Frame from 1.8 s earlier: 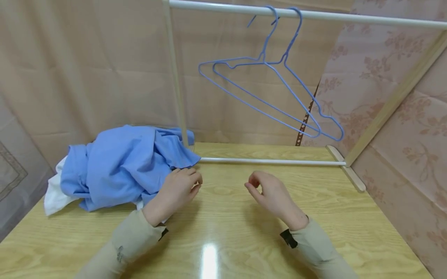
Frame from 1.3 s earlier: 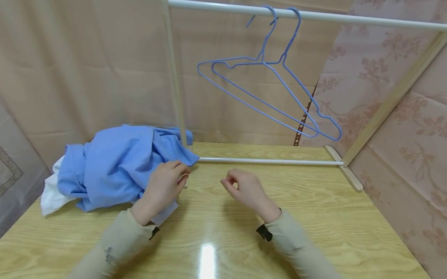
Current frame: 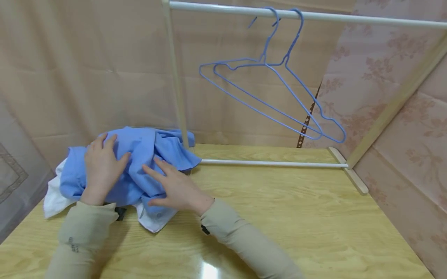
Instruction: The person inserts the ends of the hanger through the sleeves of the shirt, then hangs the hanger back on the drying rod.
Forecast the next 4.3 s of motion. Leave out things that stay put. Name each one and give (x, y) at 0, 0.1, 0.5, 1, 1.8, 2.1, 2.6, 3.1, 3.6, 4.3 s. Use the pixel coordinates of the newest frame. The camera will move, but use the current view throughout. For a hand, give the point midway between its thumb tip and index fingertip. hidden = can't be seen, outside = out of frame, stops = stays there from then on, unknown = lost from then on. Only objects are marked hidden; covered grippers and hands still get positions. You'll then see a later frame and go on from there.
blue collared shirt: (133, 167) (133, 167) (132, 166) (132, 166) (138, 165) (141, 164) (150, 164) (154, 167) (160, 167) (162, 168)
white shirt: (57, 196) (57, 196) (57, 196) (57, 196) (57, 196) (57, 197) (61, 201) (66, 209) (68, 213) (70, 219)
left hand: (122, 146) (117, 146) (110, 146) (114, 155) (121, 151) (131, 150) (149, 157) (159, 168) (163, 169) (168, 176)
right hand: (146, 186) (143, 188) (140, 190) (147, 188) (167, 178) (175, 176) (182, 171) (191, 164) (199, 159) (204, 157)

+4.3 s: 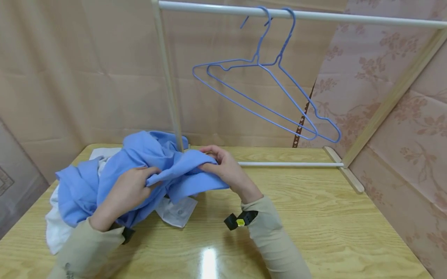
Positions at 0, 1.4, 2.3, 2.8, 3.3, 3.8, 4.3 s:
blue collared shirt: (154, 172) (162, 180) (168, 180) (164, 178) (164, 178) (162, 177) (170, 169)
left hand: (162, 180) (163, 155) (188, 164) (207, 178) (209, 183) (206, 178) (195, 167)
right hand: (198, 159) (210, 184) (228, 151) (242, 140) (244, 139) (243, 143) (251, 141)

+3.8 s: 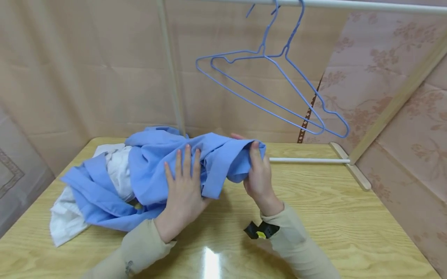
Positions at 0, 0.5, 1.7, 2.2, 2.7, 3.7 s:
blue collared shirt: (164, 172) (172, 164) (186, 176) (191, 177) (195, 176) (205, 175)
left hand: (209, 174) (198, 163) (192, 172) (195, 172) (202, 183) (202, 184)
right hand: (247, 138) (256, 136) (247, 175) (241, 149) (249, 140) (273, 129)

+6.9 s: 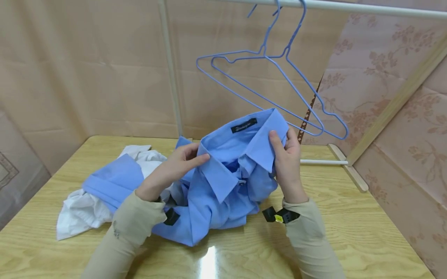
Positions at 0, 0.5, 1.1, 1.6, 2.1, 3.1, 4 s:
blue collared shirt: (217, 186) (213, 182) (207, 190) (207, 187) (208, 190) stops
left hand: (212, 154) (194, 139) (184, 144) (186, 136) (193, 144) stops
right hand: (275, 127) (267, 129) (254, 138) (253, 138) (254, 139) (269, 110) (268, 50)

